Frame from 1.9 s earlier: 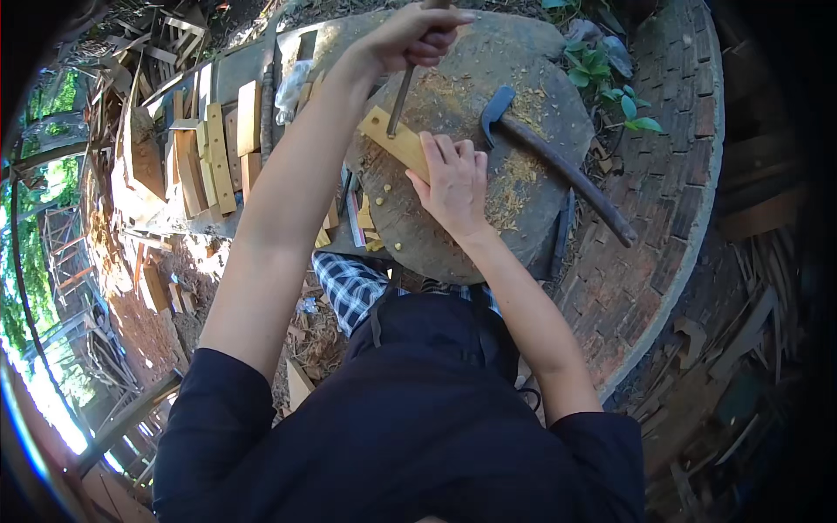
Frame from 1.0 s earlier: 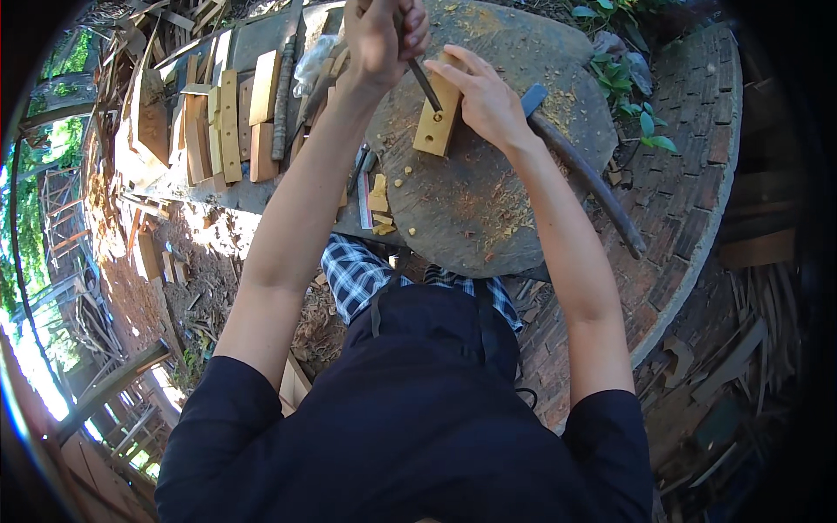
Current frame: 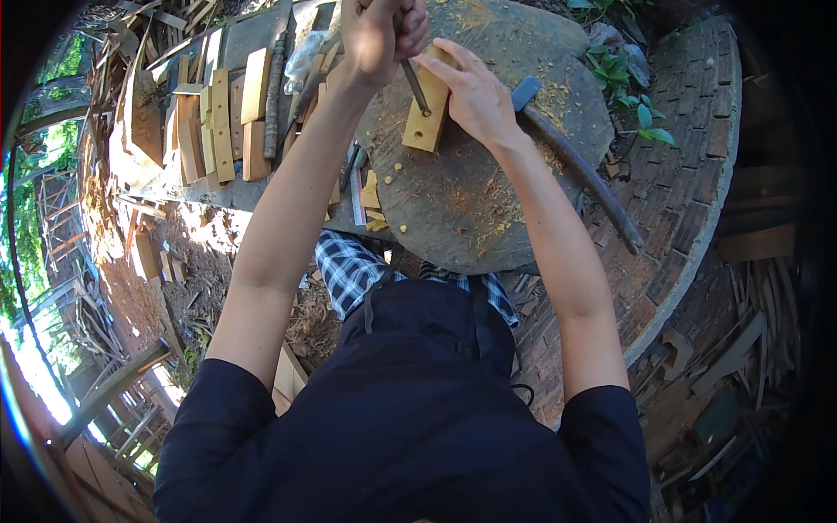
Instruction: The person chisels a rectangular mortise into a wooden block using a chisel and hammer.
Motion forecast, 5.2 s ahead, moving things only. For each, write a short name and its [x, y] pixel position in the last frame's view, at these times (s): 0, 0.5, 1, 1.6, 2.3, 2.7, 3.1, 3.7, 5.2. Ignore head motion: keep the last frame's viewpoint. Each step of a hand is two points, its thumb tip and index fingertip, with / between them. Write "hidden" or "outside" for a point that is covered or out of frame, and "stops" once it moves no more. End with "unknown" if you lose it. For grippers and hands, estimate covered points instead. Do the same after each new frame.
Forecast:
wooden-handled chisel: [405, 63] [406, 40] [410, 35] [427, 18] [444, 26] [428, 31] [430, 34] [424, 50] [344, 59]
claw hammer with dark handle: [573, 158] [573, 158] [573, 158] [580, 166] outside [592, 145] [576, 131] stops
yellow wooden block with two holes: [429, 103] [432, 103] [434, 106] [426, 123] [426, 123] [426, 123] [434, 125] [454, 96] [420, 102]
left hand: outside/[399, 6] outside/[422, 18] [451, 9]/[433, 32] [479, 8]/[459, 22] [476, 19]/[466, 30] [474, 21]/[456, 41] [475, 19]/[459, 36] outside/[410, 1] outside/[321, 12]
right hand: [456, 82]/[421, 59] [457, 84]/[423, 59] [454, 84]/[427, 59] [548, 130]/[558, 119] outside [546, 92]/[558, 80] [405, 145]/[464, 100] [445, 142]/[475, 100] [454, 109]/[437, 77]

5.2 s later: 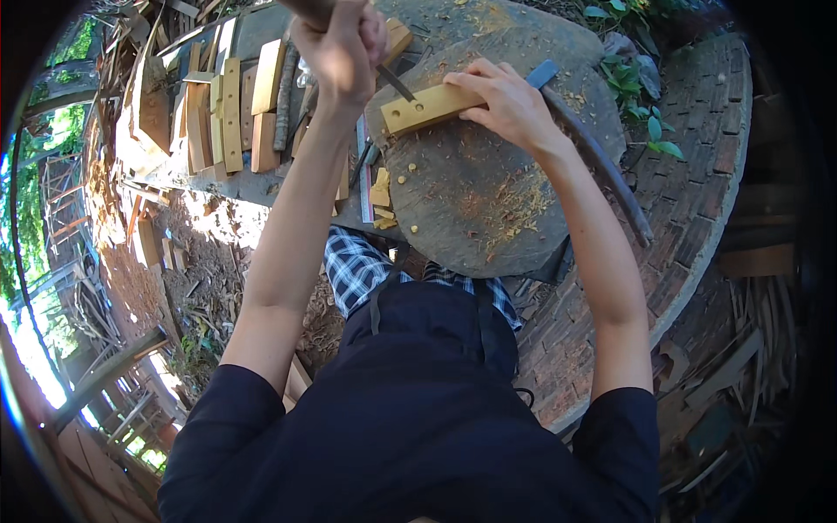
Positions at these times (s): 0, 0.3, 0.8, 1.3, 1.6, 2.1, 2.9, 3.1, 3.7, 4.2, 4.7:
wooden-handled chisel: [366, 55] [392, 52] [400, 48] [400, 33] [426, 35] [426, 38] [410, 43] [414, 39] [421, 44] [386, 62] [310, 53]
claw hammer with dark handle: [591, 144] [591, 144] [591, 144] [588, 144] [599, 129] outside [582, 155] stops
yellow wooden block with two holes: [438, 103] [441, 104] [442, 104] [438, 104] [438, 104] [438, 104] [438, 104] [436, 107] [439, 104] [437, 92] [422, 120]
left hand: outside/[346, 6] outside/[400, 8] [433, 32]/[425, 41] [440, 26]/[432, 39] [460, 37]/[448, 46] [454, 44]/[441, 43] [457, 55]/[443, 56] [453, 46]/[439, 54] outside outside/[378, 16] [262, 2]/[276, 29]
right hand: [469, 112]/[454, 78] [471, 114]/[456, 80] [470, 114]/[453, 81] [550, 121]/[564, 93] [578, 112]/[588, 91] outside [531, 110]/[546, 73] [447, 120]/[448, 72] [440, 129]/[446, 87] [438, 113]/[452, 72] [435, 145]/[448, 100]

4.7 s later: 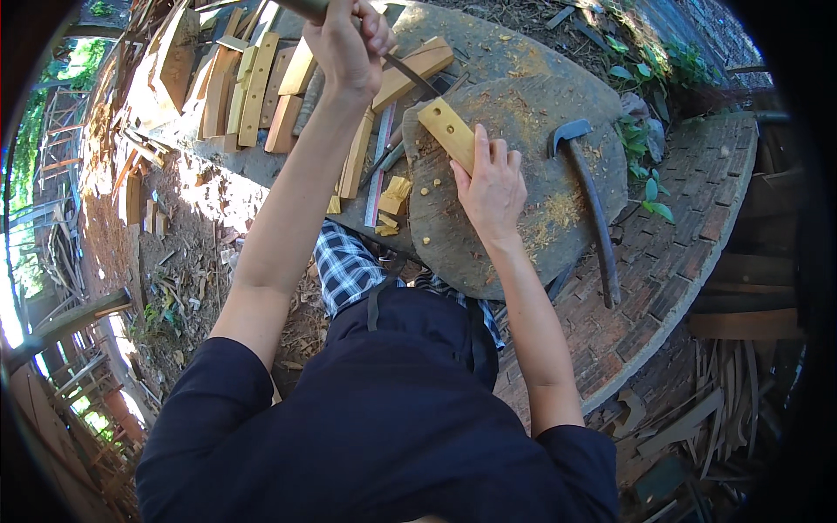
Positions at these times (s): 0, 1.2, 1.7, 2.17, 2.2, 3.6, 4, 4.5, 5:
wooden-handled chisel: [377, 50] [425, 56] [462, 60] [485, 52] [485, 52] [479, 50] [483, 46] [483, 38] [495, 51]
claw hammer with dark handle: [591, 197] [591, 197] [591, 197] [591, 197] [591, 197] [591, 197] [591, 197] [589, 196] [727, 119]
yellow wooden block with two holes: [459, 140] [458, 147] [477, 131] [479, 131] [479, 132] hidden hidden [485, 134] [485, 134]
left hand: outside/[353, 16] [445, 4]/[429, 18] [508, 13]/[484, 35] [536, 37]/[509, 51] [537, 38]/[510, 52] [532, 32]/[505, 48] [531, 37]/[503, 60] [530, 46]/[503, 60] [534, 61]/[507, 70]
right hand: [457, 166]/[480, 127] [453, 179]/[479, 135] [505, 153]/[494, 119] stops

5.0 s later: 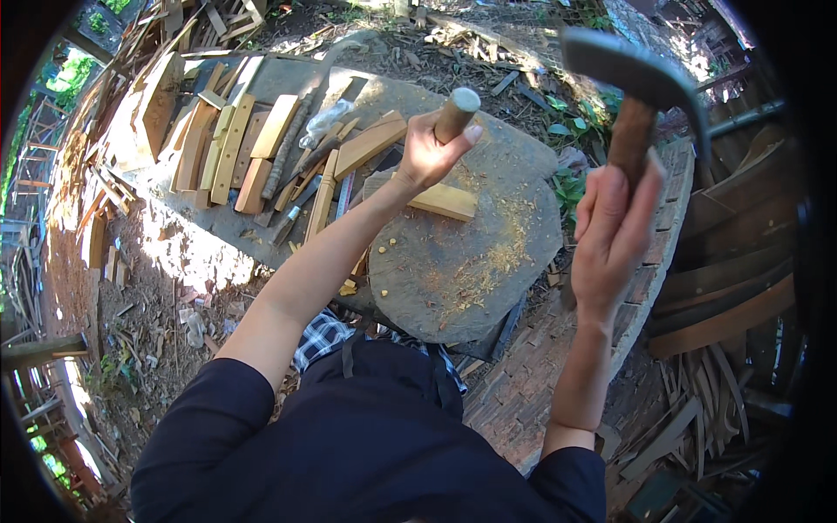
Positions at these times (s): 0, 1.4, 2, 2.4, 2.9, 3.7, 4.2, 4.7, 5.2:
wooden-handled chisel: [449, 126] [438, 130] [439, 123] [441, 111] [449, 105] [488, 194] [495, 184] [408, 103] [399, 111]
claw hammer with dark handle: [628, 150] [598, 115] [533, 239] stops
yellow wooden block with two holes: [438, 199] [438, 199] [438, 199] [429, 193] [432, 188] [433, 177] [428, 187] [434, 185] [431, 192]
left hand: [479, 133]/[457, 141] [468, 134]/[454, 143] [465, 129]/[454, 135] [470, 112]/[460, 119] [475, 106]/[463, 117] [507, 194]/[497, 184] [509, 195]/[503, 184] [440, 99]/[427, 120] [420, 82]/[412, 108]
right hand: [596, 169]/[602, 142] [574, 127]/[582, 75] [500, 218]/[516, 191] [422, 213]/[446, 186] [422, 206]/[448, 182] [441, 194]/[463, 171] [444, 199]/[458, 176] [429, 203]/[452, 176] [429, 224]/[450, 193]

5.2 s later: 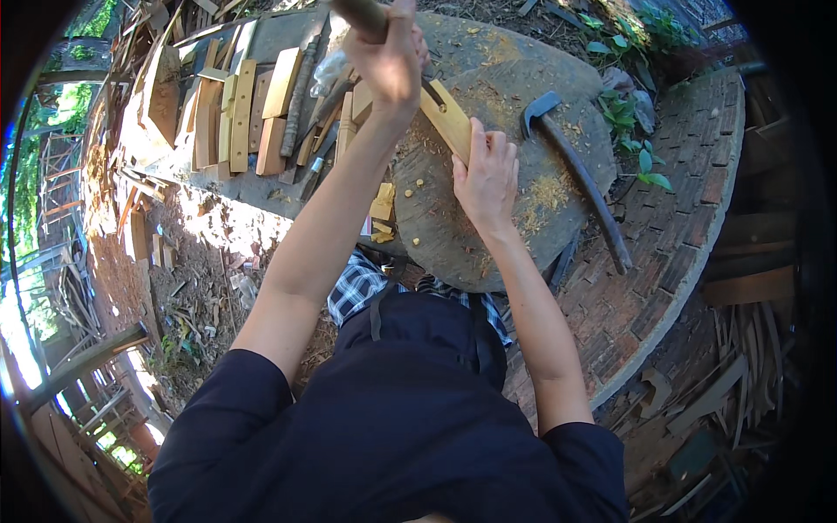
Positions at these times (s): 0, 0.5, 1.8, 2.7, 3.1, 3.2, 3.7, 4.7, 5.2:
wooden-handled chisel: [386, 39] [423, 39] [439, 45] [458, 24] [472, 35] [473, 34] [468, 33] [392, 52] [345, 56]
claw hammer with dark handle: [579, 170] [579, 170] [579, 170] [631, 61] outside [568, 23] [577, 173] stops
left hand: [402, 1]/[401, 32] [449, 5]/[438, 25] [474, 37]/[460, 52] [492, 32]/[479, 43] [495, 42]/[484, 49] [496, 41]/[484, 50] [495, 35]/[481, 52] [397, 10]/[388, 17] [338, 9]/[333, 32]
right hand: [459, 159]/[477, 121] [459, 162]/[475, 120] [456, 163]/[473, 121] [629, 65]/[629, 38] [591, 15]/outside [579, 35]/outside [539, 151]/[556, 119] [446, 148]/[470, 119] [456, 150]/[466, 118]

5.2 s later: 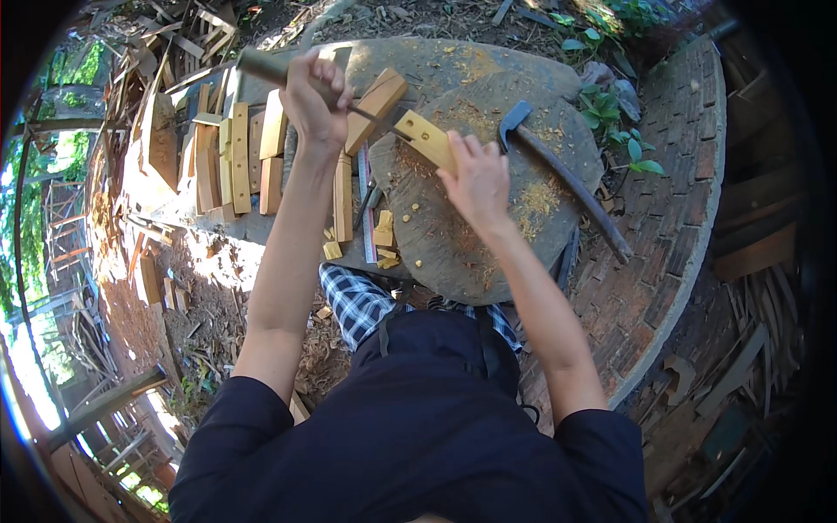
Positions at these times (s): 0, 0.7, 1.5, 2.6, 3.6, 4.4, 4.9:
wooden-handled chisel: [327, 94] [369, 85] [375, 74] [380, 71] [403, 60] [412, 77] [397, 75]
claw hammer with dark handle: [565, 171] [565, 171] [565, 171] [565, 171] [565, 171] outside [531, 61]
left hand: [314, 50]/[312, 73] [385, 35]/[378, 70] [384, 19]/[380, 53] [392, 17]/[387, 51] [428, 34]/[420, 62] [445, 56]/[430, 64] [435, 54]/[427, 76]
right hand: [445, 170]/[450, 137] [448, 142]/[424, 136] [449, 124]/[427, 119] [449, 126]/[427, 119] [463, 124]/[445, 104] [517, 49]/outside [516, 80]/[512, 21]

